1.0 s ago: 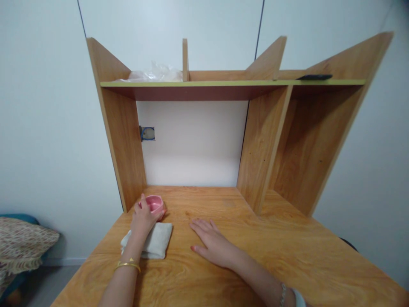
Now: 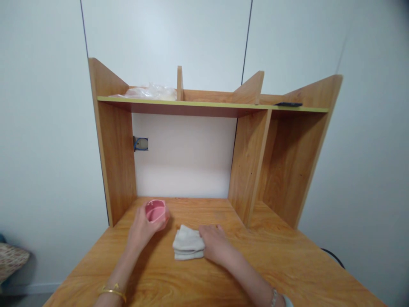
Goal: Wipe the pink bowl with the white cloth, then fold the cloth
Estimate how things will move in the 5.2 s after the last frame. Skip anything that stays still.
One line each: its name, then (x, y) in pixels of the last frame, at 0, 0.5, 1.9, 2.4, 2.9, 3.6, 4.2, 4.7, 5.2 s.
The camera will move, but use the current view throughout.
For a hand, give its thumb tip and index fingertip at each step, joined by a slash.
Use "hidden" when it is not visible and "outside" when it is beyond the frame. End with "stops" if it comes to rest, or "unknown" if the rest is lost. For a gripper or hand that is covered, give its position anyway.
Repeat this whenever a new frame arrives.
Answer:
pink bowl: (156, 213) (186, 229) (187, 233) (188, 233) (188, 234) (188, 242) (191, 243) (195, 220) (195, 224)
white cloth: (190, 243) (215, 240) (224, 236) (226, 232) (239, 198) (219, 233) (217, 236) (218, 241) (218, 247)
left hand: (164, 218)/(151, 203) (193, 236)/(181, 214) (194, 245)/(185, 216) (193, 246)/(184, 216) (194, 246)/(180, 211) (194, 246)/(180, 207) (196, 263)/(197, 217) (203, 245)/(184, 212) (199, 243)/(187, 216)
right hand: (209, 248)/(200, 238) (219, 249)/(215, 234) (230, 223)/(227, 230) (234, 215)/(231, 220) (239, 183)/(234, 184) (188, 236)/(187, 231) (200, 233)/(204, 210) unknown

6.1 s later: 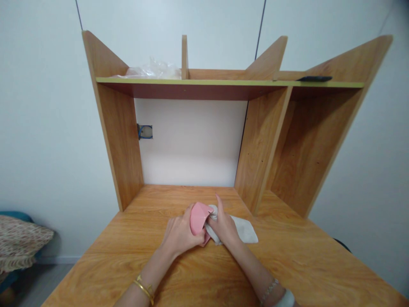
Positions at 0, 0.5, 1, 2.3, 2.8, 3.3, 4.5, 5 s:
pink bowl: (199, 221) (200, 207) (200, 211) (199, 222) (202, 206) (200, 209) (198, 222) (198, 212)
white cloth: (233, 229) (226, 231) (222, 235) (231, 231) (221, 234) (220, 236) (230, 235) (229, 234)
left hand: (202, 232)/(195, 203) (205, 224)/(184, 195) (204, 227)/(190, 197) (198, 229)/(193, 201) (206, 227)/(189, 199) (203, 224)/(191, 201) (198, 227)/(192, 203) (201, 220)/(186, 196)
right hand: (208, 215)/(217, 197) (210, 213)/(218, 197) (206, 213)/(216, 198) (208, 218)/(213, 197) (207, 212)/(208, 203) (207, 212)/(213, 199) (208, 217)/(213, 195) (212, 214)/(217, 196)

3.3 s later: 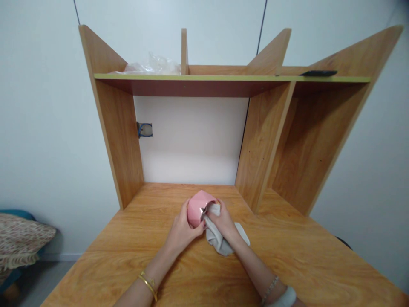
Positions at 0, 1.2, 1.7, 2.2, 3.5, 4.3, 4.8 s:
pink bowl: (200, 207) (198, 220) (198, 210) (198, 207) (201, 205) (199, 217) (197, 214)
white cloth: (220, 235) (230, 233) (229, 232) hidden (224, 234) stops
left hand: (203, 223)/(191, 200) (198, 225)/(192, 201) (201, 218)/(185, 194) (203, 224)/(193, 199) (204, 222)/(187, 196) (198, 227)/(193, 200) (197, 217)/(189, 194)

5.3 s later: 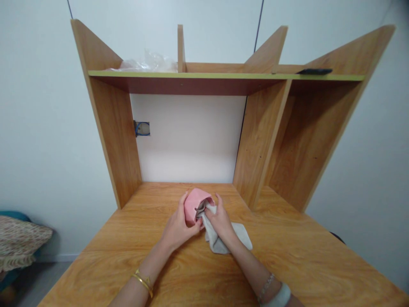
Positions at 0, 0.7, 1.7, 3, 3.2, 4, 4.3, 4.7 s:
pink bowl: (197, 206) (197, 218) (197, 212) (199, 206) (199, 210) (185, 205) (181, 198) (176, 195)
white cloth: (222, 234) (226, 233) (222, 236) (222, 235) (223, 235) (232, 226) (225, 229) (192, 247)
left hand: (200, 222)/(186, 193) (198, 226)/(194, 203) (199, 224)/(190, 197) (202, 223)/(190, 193) (201, 226)/(192, 194) (178, 200)/(180, 205) (171, 198)/(176, 204) (169, 196)/(173, 198)
right hand: (207, 207)/(216, 193) (209, 212)/(213, 189) (210, 210)/(217, 191) (209, 208)/(219, 192) (210, 207)/(222, 190) (230, 206)/(235, 199) (221, 216)/(224, 217) (196, 209)/(196, 213)

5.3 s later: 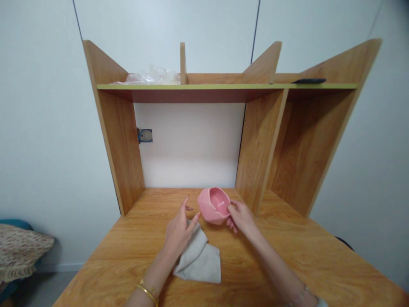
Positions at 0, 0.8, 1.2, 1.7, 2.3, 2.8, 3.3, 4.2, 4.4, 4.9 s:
pink bowl: (214, 206) (242, 214) (243, 215) (244, 209) stops
white cloth: (198, 256) (198, 256) (198, 256) (195, 255) (205, 239) (200, 237) (200, 231) (204, 237) (200, 245) (201, 245)
left hand: (195, 215)/(188, 200) (189, 215)/(192, 213) (189, 218)/(190, 218) (188, 229)/(190, 224) (167, 218)/(164, 210) (167, 245)/(174, 234) (164, 234)/(164, 231) (163, 208)/(164, 211) (168, 215)/(166, 219) (167, 223)/(168, 225)
right hand: (226, 207)/(222, 202) (254, 211)/(250, 205) (254, 209)/(255, 201) (211, 252)/(212, 249) (235, 239)/(233, 236) (230, 266)/(222, 249) (231, 229)/(229, 229) (242, 211)/(241, 211) (233, 223)/(234, 224) (236, 229)/(234, 228)

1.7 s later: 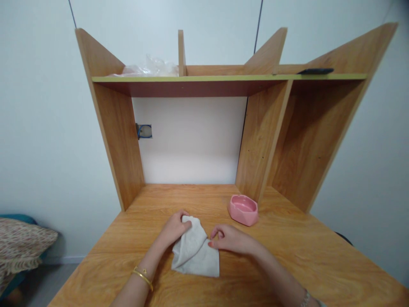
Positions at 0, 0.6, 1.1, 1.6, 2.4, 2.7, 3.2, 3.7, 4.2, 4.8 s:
white cloth: (195, 249) (205, 234) (200, 232) (200, 226) (204, 232) (199, 240) (201, 239) (199, 238) (193, 243) (195, 243)
left hand: (188, 224)/(190, 219) (167, 214)/(165, 206) (167, 239)/(175, 228) (165, 229)/(164, 226) (162, 203)/(164, 207) (168, 210)/(167, 214) (167, 218)/(168, 220) (164, 201)/(165, 204) (160, 231)/(165, 225) (153, 261)/(162, 252)
right hand: (211, 246)/(212, 243) (235, 234)/(233, 231) (230, 260)/(223, 243) (231, 224)/(229, 224) (242, 206)/(242, 207) (233, 219)/(235, 219) (237, 224)/(234, 223) (237, 213)/(239, 214) (226, 244)/(222, 238) (233, 251)/(227, 253)

